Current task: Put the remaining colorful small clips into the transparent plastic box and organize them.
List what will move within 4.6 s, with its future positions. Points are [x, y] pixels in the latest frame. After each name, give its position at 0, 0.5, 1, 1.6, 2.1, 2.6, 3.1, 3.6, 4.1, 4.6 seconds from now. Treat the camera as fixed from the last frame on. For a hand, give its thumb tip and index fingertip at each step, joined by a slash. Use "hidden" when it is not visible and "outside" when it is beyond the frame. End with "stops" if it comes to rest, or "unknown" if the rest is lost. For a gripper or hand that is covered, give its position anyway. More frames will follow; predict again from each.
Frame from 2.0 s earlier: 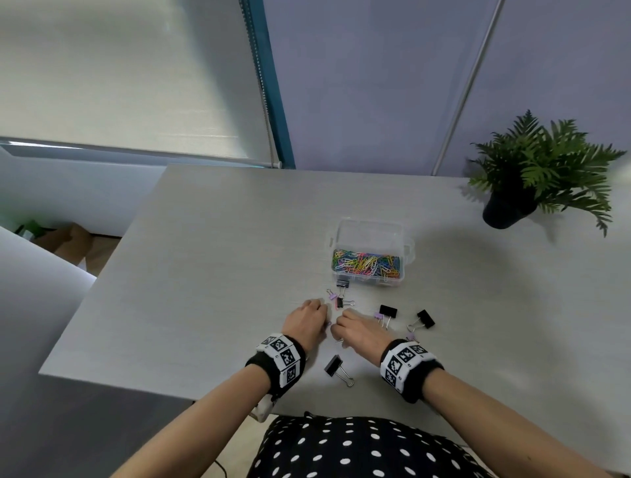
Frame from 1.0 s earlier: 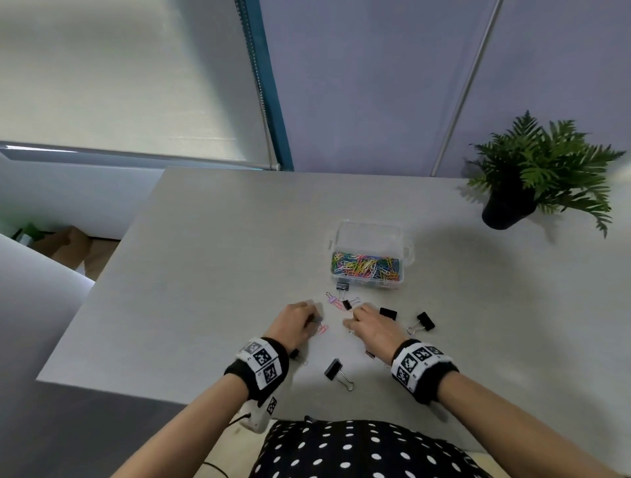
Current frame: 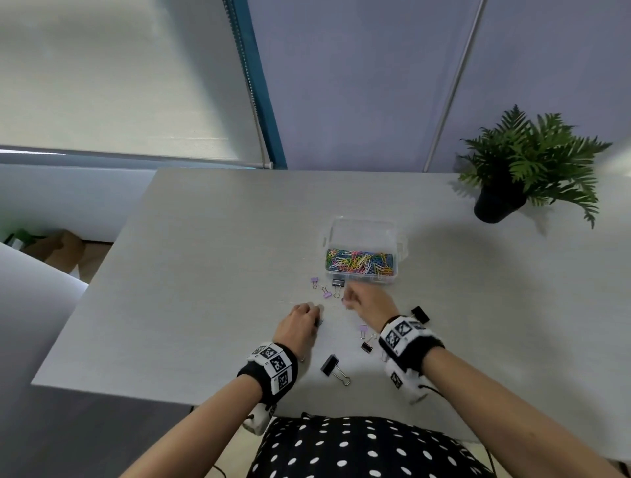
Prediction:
large black binder clip: [420, 314] [420, 314] [420, 314] [422, 317] [405, 267] [370, 236] stops
large black binder clip: [329, 365] [329, 365] [329, 365] [329, 365] [329, 365] [329, 365] [340, 376] [400, 290] [356, 224] [356, 224]
mint green binder clip: hidden [289, 349] hidden hidden hidden [261, 341] [310, 246] [340, 242] [338, 232] [338, 232]
left hand: [312, 322]/[317, 310] [338, 252]/[340, 252] [315, 270]/[329, 261] [296, 362]/[293, 322] [295, 349]/[296, 334] [266, 324]/[277, 329] [312, 256]/[321, 243] [332, 248]/[338, 229] [312, 266]/[329, 246] [340, 288]/[319, 265]
right hand: [345, 300]/[346, 299] [383, 255]/[378, 253] [419, 284]/[405, 281] [416, 325]/[412, 316] [407, 265]/[402, 259] [389, 242]/[380, 238] [341, 376]/[333, 360] [397, 282]/[392, 286] [382, 234]/[378, 222] [389, 321]/[375, 302]

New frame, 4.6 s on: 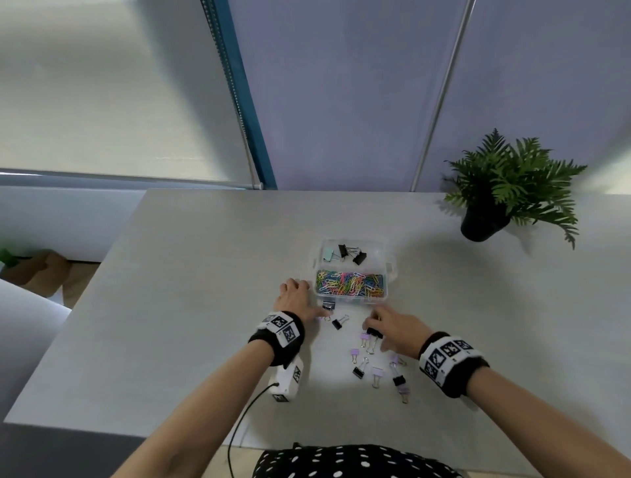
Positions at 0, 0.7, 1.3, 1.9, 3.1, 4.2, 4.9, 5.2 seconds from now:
large black binder clip: [375, 332] [383, 287] [371, 267] stops
small black binder clip: [328, 305] [321, 313] [315, 321] [327, 258] [332, 262] stops
small black binder clip: [399, 380] [399, 380] [399, 380] [386, 377] [387, 363] hidden hidden hidden
small purple binder clip: [299, 309] [299, 309] [299, 309] [299, 309] [299, 309] [299, 309] [304, 282] [306, 271]
small purple binder clip: [398, 362] [398, 362] [398, 362] hidden [382, 359] hidden hidden hidden
left hand: [331, 311]/[309, 287] [314, 306]/[309, 298] [316, 327]/[317, 309] [327, 265]/[333, 254] [299, 363]/[290, 324] [290, 356]/[295, 341] [301, 314]/[304, 301] [305, 278]/[311, 274]
right hand: [380, 344]/[366, 325] [375, 276]/[372, 273] [373, 285]/[367, 283] [392, 377]/[384, 361] [385, 370]/[382, 359] [360, 328]/[327, 322] [377, 348]/[369, 342] [380, 345]/[371, 346]

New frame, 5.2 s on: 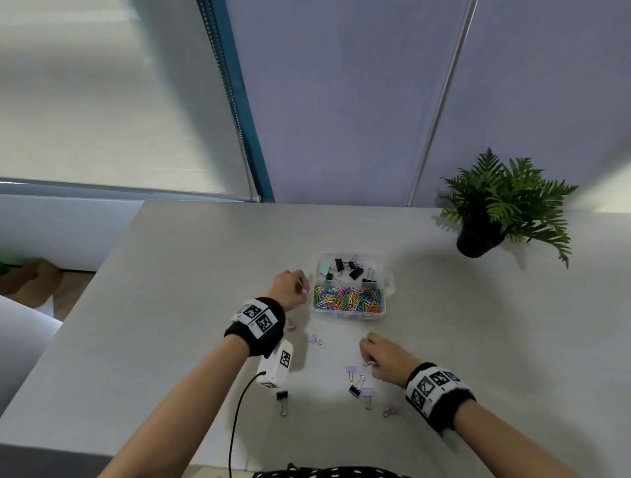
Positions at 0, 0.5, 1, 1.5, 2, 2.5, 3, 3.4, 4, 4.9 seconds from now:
transparent plastic box: [350, 287] [350, 287] [350, 287] [350, 287] [350, 287] [348, 287] [348, 287] [348, 287] [348, 287] [346, 300]
small black binder clip: [354, 391] [354, 391] [354, 391] [351, 385] [354, 380] [356, 375] [355, 381] [370, 370] [381, 338] hidden
small black binder clip: [282, 395] [282, 395] [282, 395] [282, 395] [282, 395] [282, 395] [286, 391] [285, 391] [323, 259] hidden
small purple binder clip: [314, 339] [316, 336] [319, 333] [328, 276] hidden hidden hidden hidden hidden hidden
small purple binder clip: [369, 363] [371, 305] [345, 291] hidden hidden hidden hidden hidden hidden hidden
small purple binder clip: [351, 370] [351, 370] [351, 370] hidden hidden hidden hidden [367, 370] [374, 343] hidden
left hand: [302, 294]/[308, 289] [318, 336]/[318, 325] [322, 341]/[321, 329] [331, 283]/[331, 280] [322, 270]/[324, 261] [298, 371]/[296, 323] [287, 398]/[293, 377] [287, 380]/[299, 381] [327, 262]/[327, 260] [310, 307]/[305, 294]
right hand: [376, 362]/[367, 363] [375, 301]/[368, 300] [354, 303]/[343, 296] [352, 390]/[344, 366] [354, 379]/[340, 366] [356, 371]/[348, 364] [361, 380]/[351, 376] [369, 378]/[361, 370] [372, 351]/[368, 347] [390, 411]/[363, 388]

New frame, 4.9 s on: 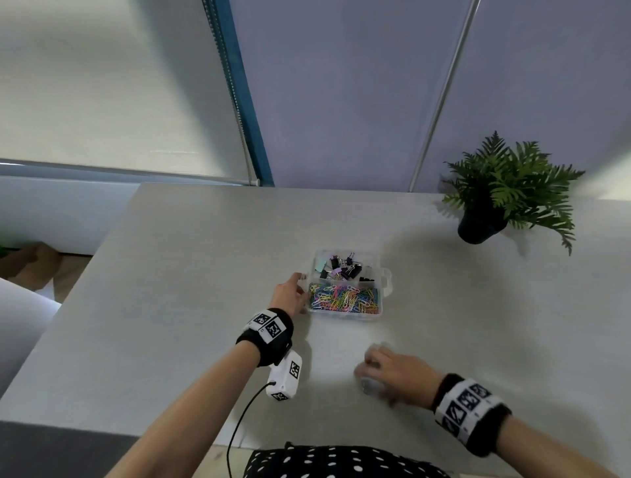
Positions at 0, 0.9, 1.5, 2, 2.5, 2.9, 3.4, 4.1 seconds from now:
transparent plastic box: [345, 285] [347, 325] stops
small purple binder clip: [369, 384] [370, 388] [382, 335] hidden hidden hidden hidden hidden
small purple binder clip: hidden [377, 401] [384, 339] hidden hidden hidden hidden hidden
left hand: [309, 291]/[304, 278] [303, 335]/[305, 317] stops
right hand: [386, 393]/[360, 370] [377, 397]/[362, 388] [376, 353]/[374, 333] [395, 331]/[373, 338] [355, 330]/[329, 344] [356, 348]/[343, 352] [385, 347]/[359, 345] [364, 343]/[366, 342]

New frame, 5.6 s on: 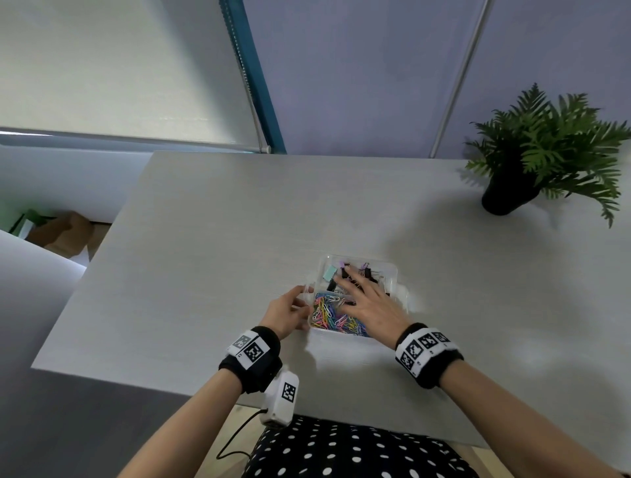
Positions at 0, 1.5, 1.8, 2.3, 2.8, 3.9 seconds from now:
transparent plastic box: [354, 297] [354, 297] [354, 295] [361, 296] [360, 298] [364, 275]
left hand: [310, 307]/[313, 291] [312, 308]/[314, 293] [312, 307]/[313, 292] [318, 309]/[320, 292] [318, 304]/[319, 290] [321, 278]/[325, 264]
right hand: [366, 319]/[341, 315] [370, 314]/[351, 317] [350, 321]/[327, 325] [369, 326]/[352, 306] [408, 303]/[414, 289] [402, 282]/[407, 276]

